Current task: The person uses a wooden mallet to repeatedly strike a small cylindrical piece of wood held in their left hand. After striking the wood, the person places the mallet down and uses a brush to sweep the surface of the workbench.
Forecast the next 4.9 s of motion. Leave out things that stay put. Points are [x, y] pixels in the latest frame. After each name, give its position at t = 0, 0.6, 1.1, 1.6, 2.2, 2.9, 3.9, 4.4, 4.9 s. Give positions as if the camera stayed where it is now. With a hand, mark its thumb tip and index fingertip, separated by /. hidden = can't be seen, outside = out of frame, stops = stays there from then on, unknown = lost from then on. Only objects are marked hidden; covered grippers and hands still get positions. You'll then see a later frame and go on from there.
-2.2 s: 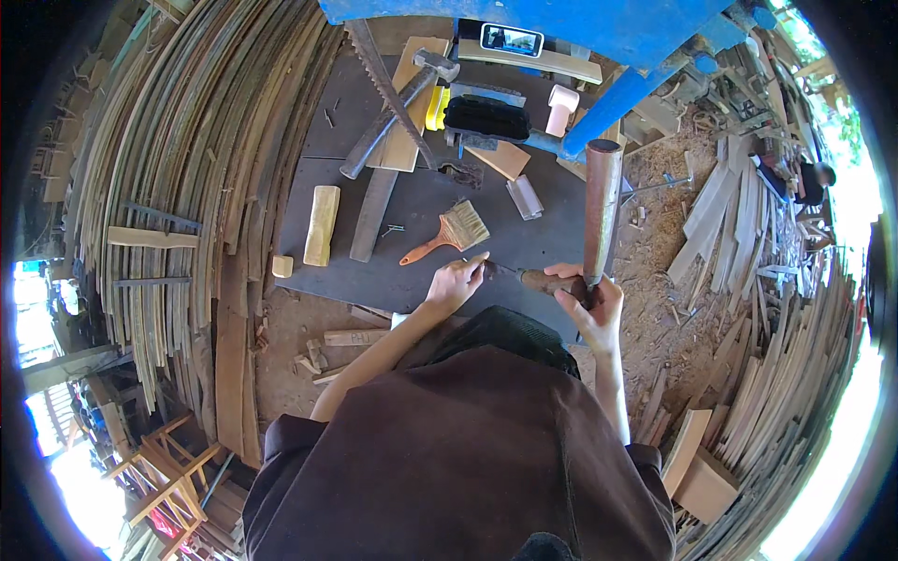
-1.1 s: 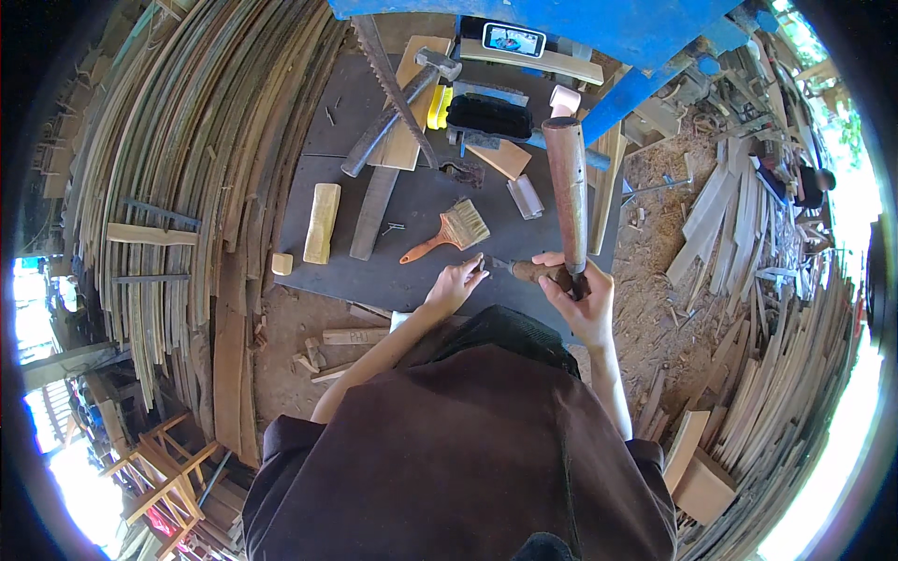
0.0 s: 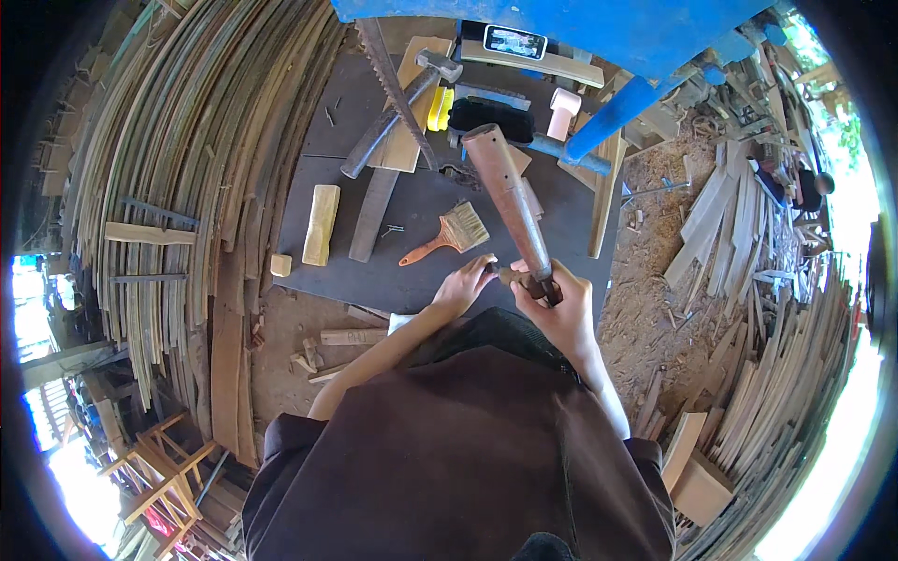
long club-shaped mallet: [512, 208] [508, 209] [504, 210] [540, 199] [535, 202] [529, 197] [527, 193] [538, 193] [593, 213]
wooden-handled chisel: [509, 276] [510, 278] [509, 278] [522, 270] [522, 275] [521, 271] [525, 274] [523, 271] [528, 264]
right hand: [517, 287]/[527, 277] [521, 288]/[533, 281] [521, 287]/[524, 267] [539, 282]/[545, 263] [535, 282]/[540, 263] [534, 276]/[539, 259] [538, 274]/[542, 260] [542, 274]/[546, 254] [604, 284]/[598, 279]

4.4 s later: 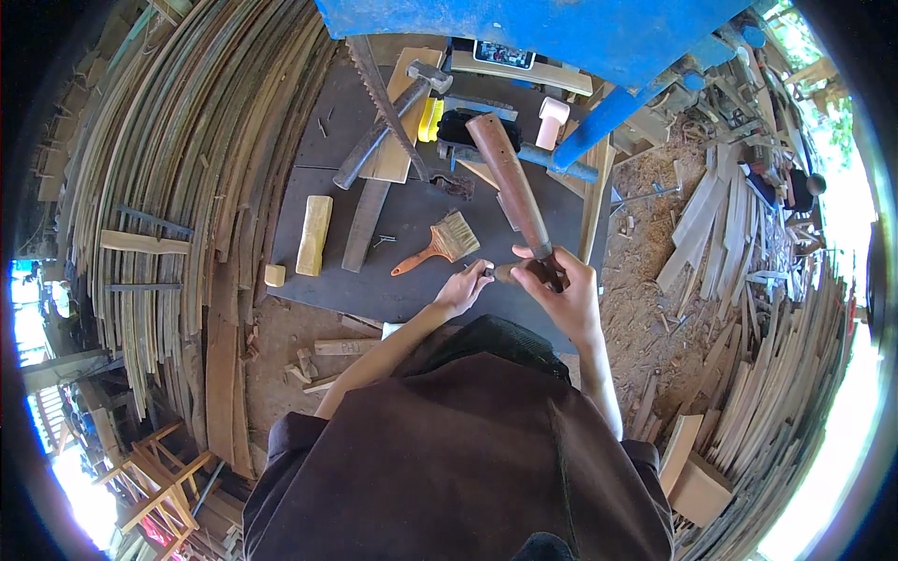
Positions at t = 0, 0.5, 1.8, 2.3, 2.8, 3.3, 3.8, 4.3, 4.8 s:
long club-shaped mallet: [515, 195] [570, 213] [599, 273] [570, 266] [583, 266] [622, 273] [549, 274] [558, 282] [619, 278]
right hand: [521, 274]/[524, 254] [582, 281]/[576, 278] [615, 325]/[593, 327] [598, 308]/[580, 321] [610, 308]/[587, 321] [615, 324]/[595, 318] [598, 317]/[587, 320] [601, 322]/[591, 327] [626, 332]/[612, 316]

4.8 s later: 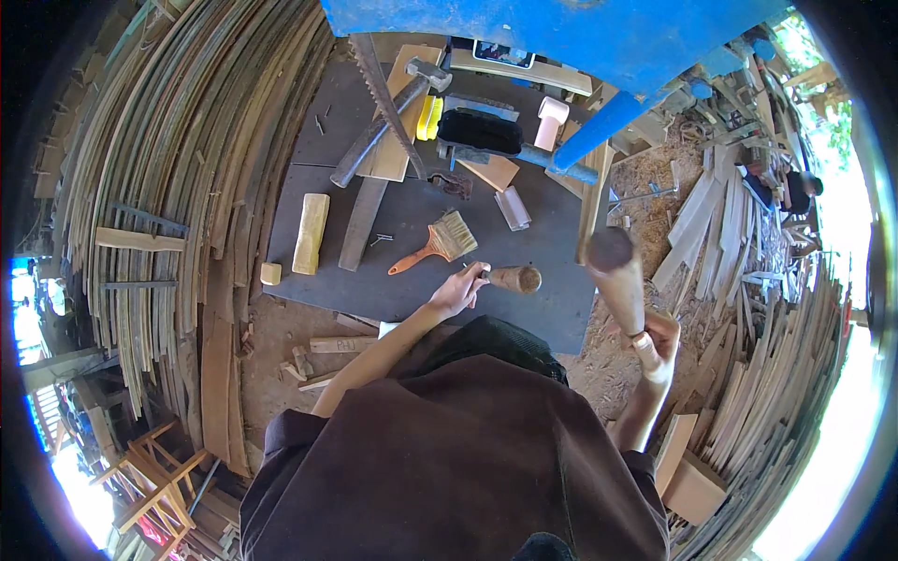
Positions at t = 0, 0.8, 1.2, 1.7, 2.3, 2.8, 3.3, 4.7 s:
long club-shaped mallet: [620, 283] [671, 299] [660, 297] [544, 287] [629, 290] [560, 288] [560, 286] [540, 294]
right hand: [626, 337]/[612, 320] [649, 347]/[633, 331] [636, 342]/[616, 329] [589, 332]/[593, 325] [617, 339]/[615, 337] [586, 336]/[595, 335] [593, 330]/[599, 332] [576, 336]/[582, 339]

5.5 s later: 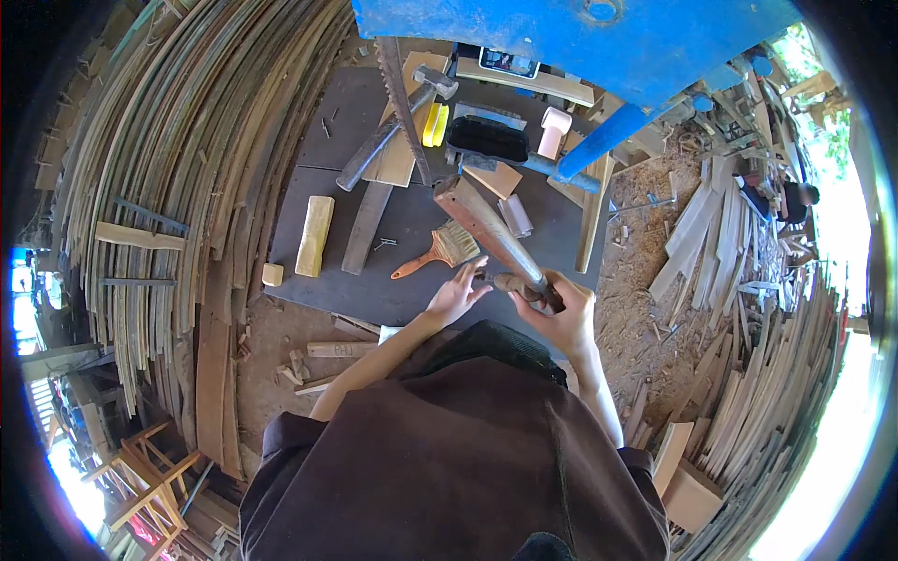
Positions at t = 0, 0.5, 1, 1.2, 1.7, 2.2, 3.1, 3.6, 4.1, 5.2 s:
long club-shaped mallet: [495, 238] [474, 231] [471, 214] [476, 214] [475, 217] [488, 227] [557, 306] [591, 325] [541, 306] [568, 301]
left hand: [485, 288]/[483, 266] [478, 286]/[477, 275] [479, 287]/[477, 268] [492, 290]/[487, 259] [502, 269]/[505, 250] [525, 288]/[522, 275] [516, 294]/[507, 291] stops
right hand: [517, 296]/[532, 277] [512, 282]/[525, 270] [508, 271]/[522, 255] [511, 273]/[526, 256] [510, 274]/[525, 261] [516, 291]/[531, 269] [583, 356]/[595, 332] [589, 361]/[606, 337] [574, 355]/[586, 329] [588, 356]/[611, 331]

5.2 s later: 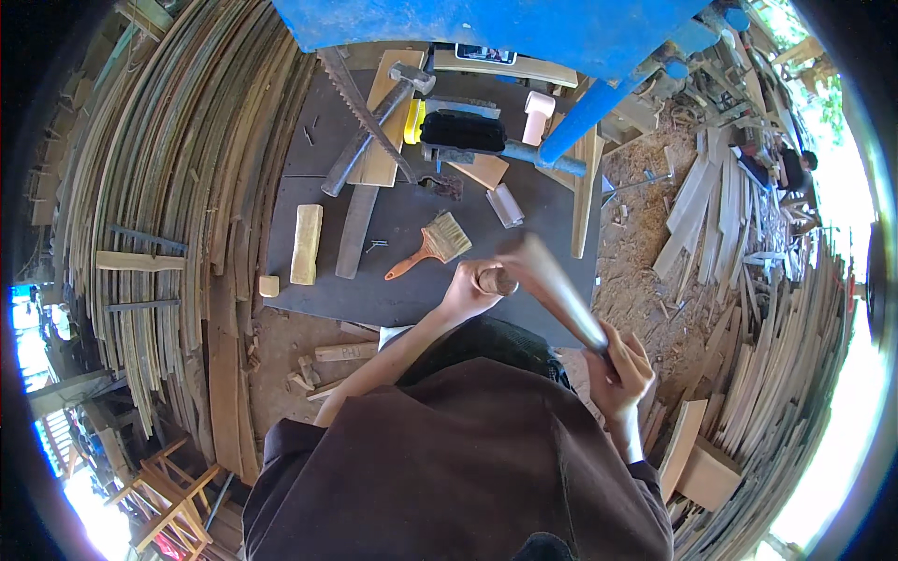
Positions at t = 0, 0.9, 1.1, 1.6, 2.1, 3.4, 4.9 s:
long club-shaped mallet: [558, 292] [554, 275] [629, 315] [533, 290] [577, 262] [476, 229] [511, 227]
wooden-handled chisel: [494, 280] [493, 277] [496, 278] [486, 278] [467, 263] [343, 262] [357, 265]
small piece of wood: hidden hidden hidden hidden hidden [484, 281] [463, 281]
left hand: [505, 289]/[503, 281] [506, 285]/[489, 281] [508, 286]/[493, 280] [508, 289]/[498, 281] [492, 264]/[482, 270] [318, 228]/[320, 264] [368, 233]/[362, 266]
right hand: [583, 347]/[605, 320] [589, 333]/[602, 308] [590, 346]/[609, 321] [569, 340]/[580, 314] [588, 327]/[602, 307] [498, 289]/[509, 265] [521, 287]/[530, 267]

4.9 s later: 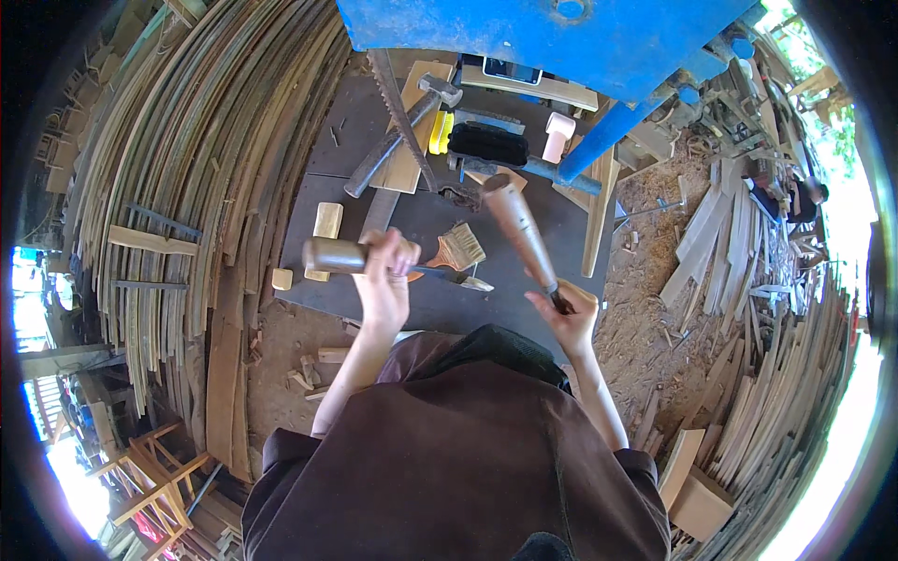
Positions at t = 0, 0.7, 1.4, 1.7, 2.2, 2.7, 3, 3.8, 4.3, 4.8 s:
long club-shaped mallet: [525, 238] [556, 289] [511, 301] [525, 293] [535, 288] [501, 290] [539, 288] [504, 278] [527, 279] [551, 270]
wooden-handled chisel: [376, 261] [474, 273] [473, 276] [473, 278] [471, 276] [474, 274] [475, 273] [473, 277] [468, 281] [412, 248]
small piece of wood: [477, 285] hidden hidden hidden hidden hidden hidden hidden hidden [468, 266]
left hand: [390, 231]/[381, 263] [500, 270]/[489, 276] [496, 269]/[482, 268] [494, 281]/[489, 266] [497, 274]/[488, 263] [504, 268]/[488, 272] [498, 277]/[489, 264] [496, 278]/[490, 261] [498, 267]/[480, 277] [442, 234]/[433, 247]
right hand: [531, 298]/[541, 279] [567, 350]/[581, 341] [559, 354]/[573, 338] [561, 345]/[574, 333] [569, 354]/[588, 336] [543, 346]/[557, 329] [560, 348]/[577, 331] [548, 339]/[562, 326] [563, 329]/[575, 315] [575, 329]/[584, 326]

